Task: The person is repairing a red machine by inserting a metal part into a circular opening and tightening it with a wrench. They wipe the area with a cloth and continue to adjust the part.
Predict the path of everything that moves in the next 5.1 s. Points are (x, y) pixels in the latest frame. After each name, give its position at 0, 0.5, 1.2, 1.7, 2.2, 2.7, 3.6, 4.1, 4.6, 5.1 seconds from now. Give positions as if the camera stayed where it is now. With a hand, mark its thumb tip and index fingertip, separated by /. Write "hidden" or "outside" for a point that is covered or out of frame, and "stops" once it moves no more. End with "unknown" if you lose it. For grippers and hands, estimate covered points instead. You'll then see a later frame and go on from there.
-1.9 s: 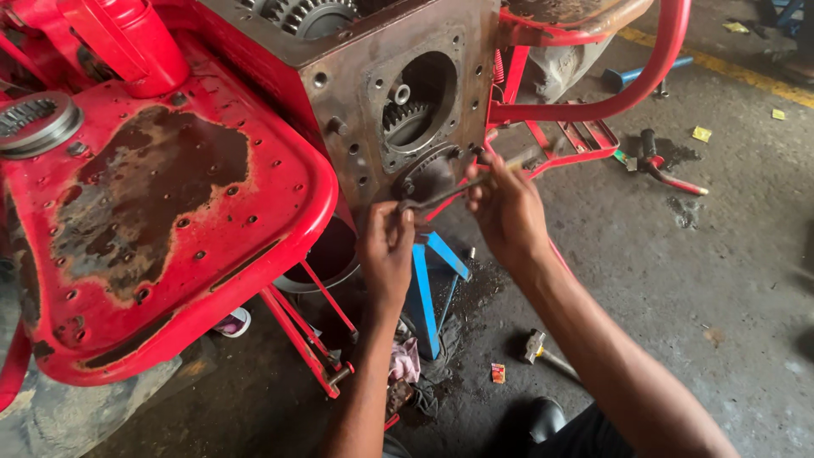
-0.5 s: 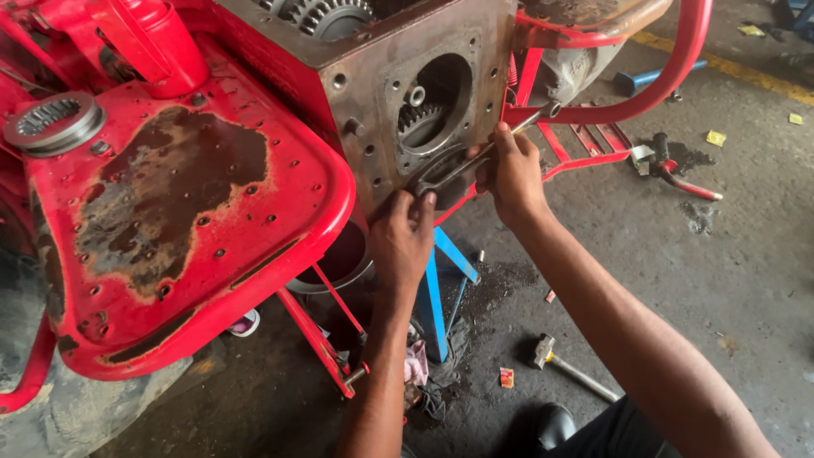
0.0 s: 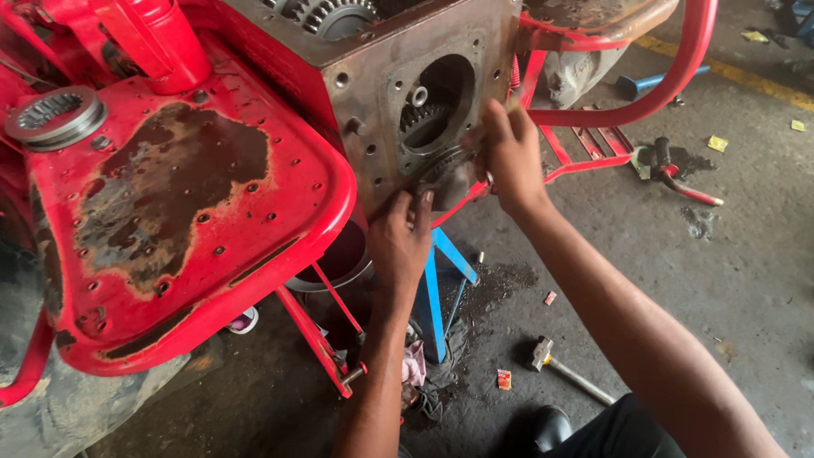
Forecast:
metal ring wrench: (476, 153) (382, 158) (458, 128) (408, 125) (474, 114) (511, 85) (550, 123) (519, 258) (484, 227) (482, 208)
left hand: (430, 194)/(417, 208) (425, 196)/(418, 204) (432, 196)/(422, 209) (429, 198)/(423, 206) (434, 197)/(423, 212) (462, 207)/(459, 208) (504, 203)/(502, 194) (491, 200)/(484, 213) (459, 190)/(462, 203) (489, 212)/(491, 210)
right hand: (487, 103)/(478, 119) (384, 162)/(401, 151) (459, 101)/(459, 116) (409, 135)/(429, 133) (475, 90)/(465, 110) (496, 89)/(509, 103) (535, 133)/(527, 146) (505, 205)/(496, 220) (491, 160)/(482, 175) (511, 148)/(504, 164)

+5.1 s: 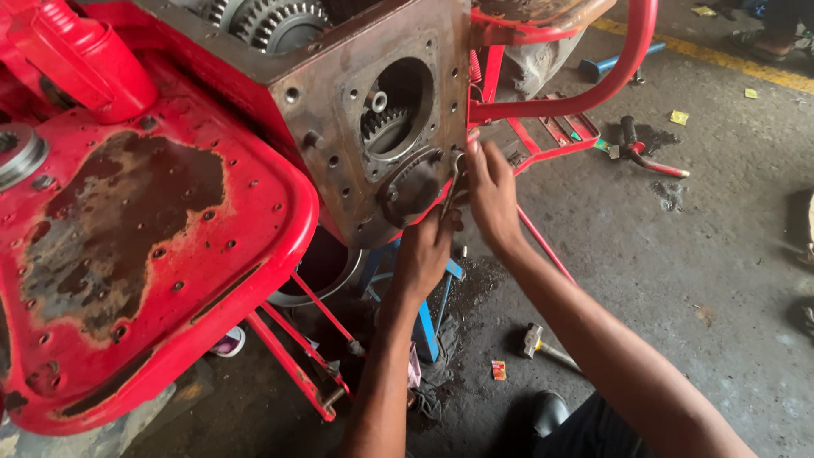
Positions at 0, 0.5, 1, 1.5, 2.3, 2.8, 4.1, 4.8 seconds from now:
metal ring wrench: (446, 207) (427, 200) (420, 198) (443, 228) (464, 235) (439, 247) (431, 203) (398, 192)
left hand: (453, 211)/(455, 209) (434, 209)/(437, 209) (425, 208)/(429, 212) (447, 215)/(462, 241) (405, 202)/(421, 209) (409, 201)/(415, 202) (403, 203)/(404, 198) (310, 206)/(356, 172)
right hand: (469, 145)/(464, 161) (440, 150)/(448, 159) (435, 152)/(444, 171) (461, 186)/(452, 187) (517, 230)/(505, 226) (452, 251)/(451, 260) (440, 199)/(429, 220) (401, 198)/(405, 184)

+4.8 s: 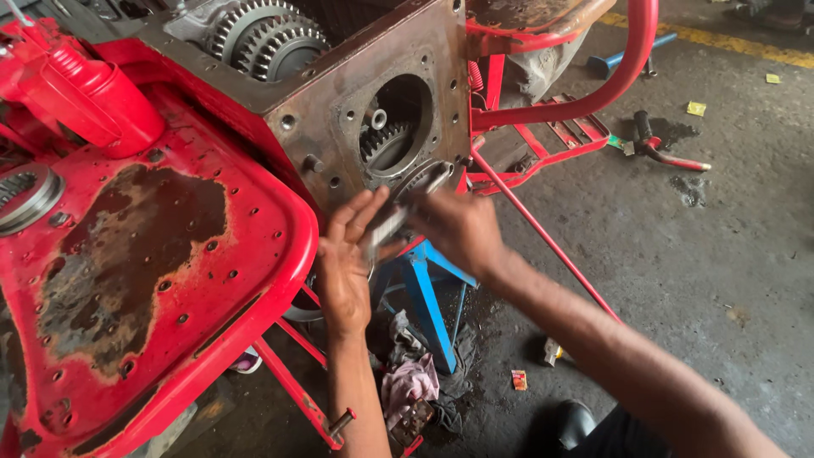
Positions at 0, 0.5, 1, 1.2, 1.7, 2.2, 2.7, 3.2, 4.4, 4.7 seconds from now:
metal ring wrench: (407, 210) (490, 96) (445, 124) (408, 159) (428, 111) (485, 90) (412, 179) (485, 87) (432, 155) (446, 143)
left hand: (317, 232)/(363, 194) (443, 218)/(447, 206) (472, 190)/(476, 181) (460, 176)/(465, 164) (458, 169)/(478, 165) (454, 170)/(484, 158) (464, 182)/(487, 172) (469, 168)/(494, 164) (473, 179)/(490, 171) (463, 172)/(488, 163)
right hand: (411, 216)/(414, 201) (475, 89)/(483, 107) (436, 138)/(460, 132) (403, 172)/(431, 160) (419, 107)/(423, 98) (484, 30)/(491, 35) (401, 178)/(411, 162) (478, 44)/(489, 59) (408, 157)/(432, 138) (400, 110)/(416, 89)

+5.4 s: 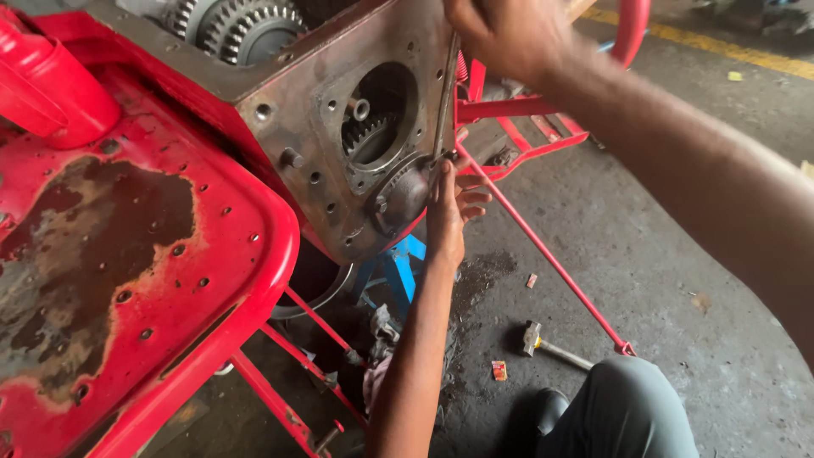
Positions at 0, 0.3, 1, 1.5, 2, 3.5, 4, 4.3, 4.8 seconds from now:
metal ring wrench: (449, 76) (450, 91) (449, 258) (441, 215) (428, 228) (457, 229) (421, 241) (445, 232) (454, 224)
left hand: (444, 164)/(468, 158) (466, 173)/(468, 152) (421, 243)/(440, 250) (393, 242)/(415, 248) (394, 252)/(407, 261) (380, 237)/(407, 234) (379, 234)/(407, 243) stops
right hand: (457, 5)/(470, 19) outside (444, 253)/(442, 266) (425, 234)/(435, 224) (418, 235)/(433, 231) (448, 217)/(453, 233) (428, 226)/(411, 242) (431, 206)/(428, 225) (426, 205)/(426, 220)

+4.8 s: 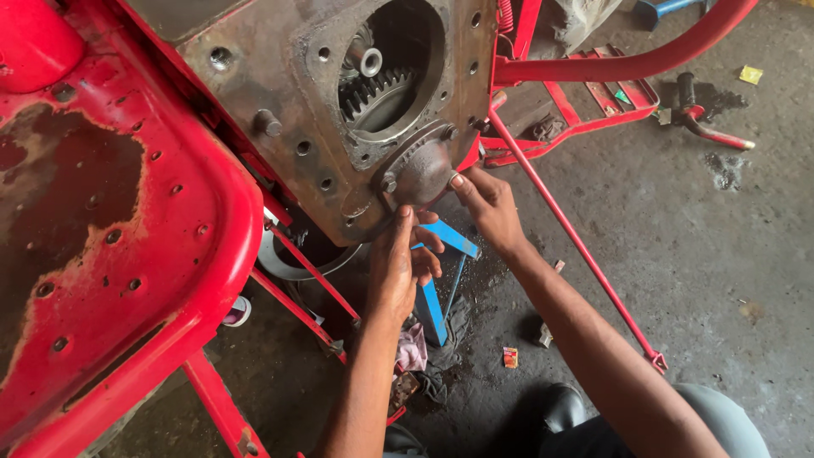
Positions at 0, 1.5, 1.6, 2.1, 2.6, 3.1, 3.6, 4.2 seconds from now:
metal ring wrench: (486, 204) (481, 202) (488, 192) (485, 195) (457, 221) (482, 221) (469, 213) (469, 217)
left hand: (402, 207)/(433, 221) (405, 204)/(430, 227) (405, 204)/(430, 228) (407, 208)/(430, 233) (407, 211)/(434, 235) stops
right hand: (456, 180)/(454, 196) (457, 181)/(463, 200) (457, 181)/(469, 195) (468, 193)/(477, 202) (460, 215)/(449, 241) (474, 221)/(464, 246) (470, 206)/(466, 230) (475, 209)/(466, 235)

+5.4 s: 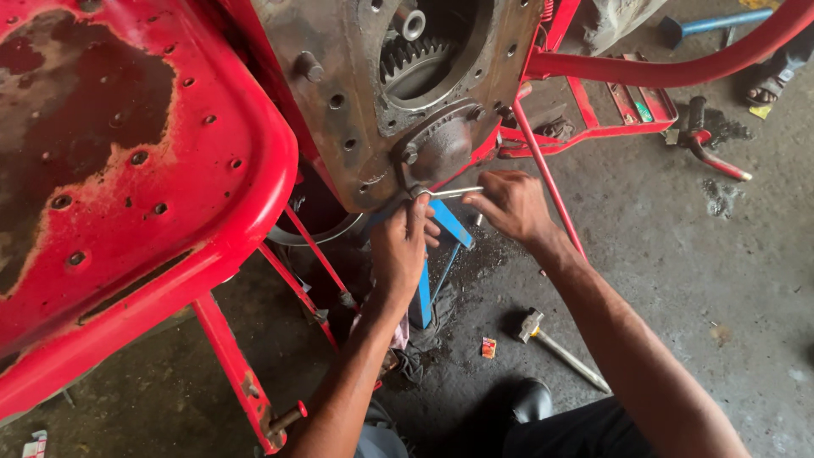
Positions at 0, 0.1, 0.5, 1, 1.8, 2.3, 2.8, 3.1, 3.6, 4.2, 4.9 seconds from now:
metal ring wrench: (468, 190) (469, 190) (462, 198) (463, 201) (438, 196) (421, 203) (411, 201) (410, 197) (492, 164) (490, 155) (484, 165)
left hand: (425, 200)/(433, 216) (433, 208)/(437, 225) (424, 211)/(432, 228) (455, 214)/(460, 213) (366, 214)/(368, 209) (338, 226)/(334, 190) (339, 221)/(336, 187) (344, 220)/(327, 192) (434, 218)/(441, 175) (442, 219)/(453, 177) (450, 223)/(455, 180)
right hand: (457, 200)/(486, 198) (460, 198)/(492, 195) (453, 206)/(479, 208) (471, 204)/(467, 221) (443, 197)/(441, 228) (432, 213)/(413, 232) (422, 221)/(398, 229) (415, 208)/(398, 226) (498, 167)/(486, 190) (498, 152)/(489, 175) (510, 168)/(488, 177)

